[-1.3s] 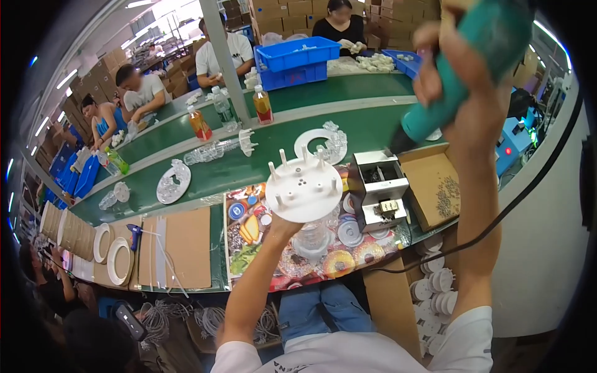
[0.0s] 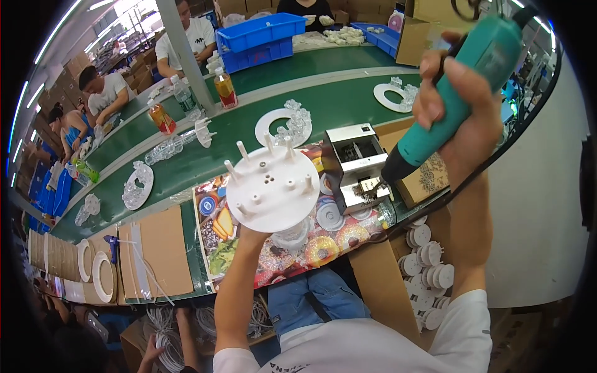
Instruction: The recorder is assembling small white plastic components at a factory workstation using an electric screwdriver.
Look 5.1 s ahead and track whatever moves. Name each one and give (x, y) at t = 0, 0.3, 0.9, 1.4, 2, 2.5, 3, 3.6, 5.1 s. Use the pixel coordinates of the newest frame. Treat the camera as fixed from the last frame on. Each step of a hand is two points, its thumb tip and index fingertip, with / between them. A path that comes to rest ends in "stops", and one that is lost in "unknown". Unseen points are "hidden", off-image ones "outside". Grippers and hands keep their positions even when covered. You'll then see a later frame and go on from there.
teal electric screwdriver: (450, 101) (445, 44) (389, 35) (296, 44) (297, 61) (302, 57) (479, 65) (411, 153) (201, 77)
white round plastic base with pegs: (272, 188) (285, 184) (291, 183) (289, 185) (295, 187) (297, 187) (283, 183) (270, 199) (292, 188)
left hand: (264, 205)/(269, 161) (303, 206)/(283, 167) (307, 206)/(287, 166) (307, 209)/(293, 173) (312, 213)/(289, 169) (311, 198)/(306, 170) (300, 203)/(278, 168) (207, 206)/(245, 158) (312, 202)/(312, 167)

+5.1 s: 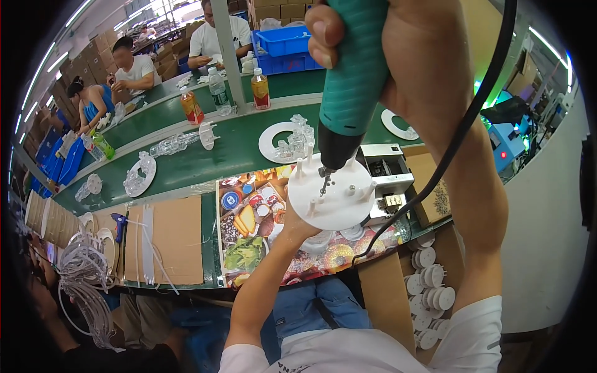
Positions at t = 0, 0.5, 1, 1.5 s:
teal electric screwdriver: (353, 75) (331, 87) (335, 45) (479, 188)
white round plastic base with pegs: (331, 192) (331, 196) (321, 186) (294, 149)
left hand: (349, 206)/(352, 174) (351, 213)/(351, 178) (338, 207)/(334, 176) (307, 163)/(293, 128)
right hand: outside outside outside (459, 187)/(471, 149)

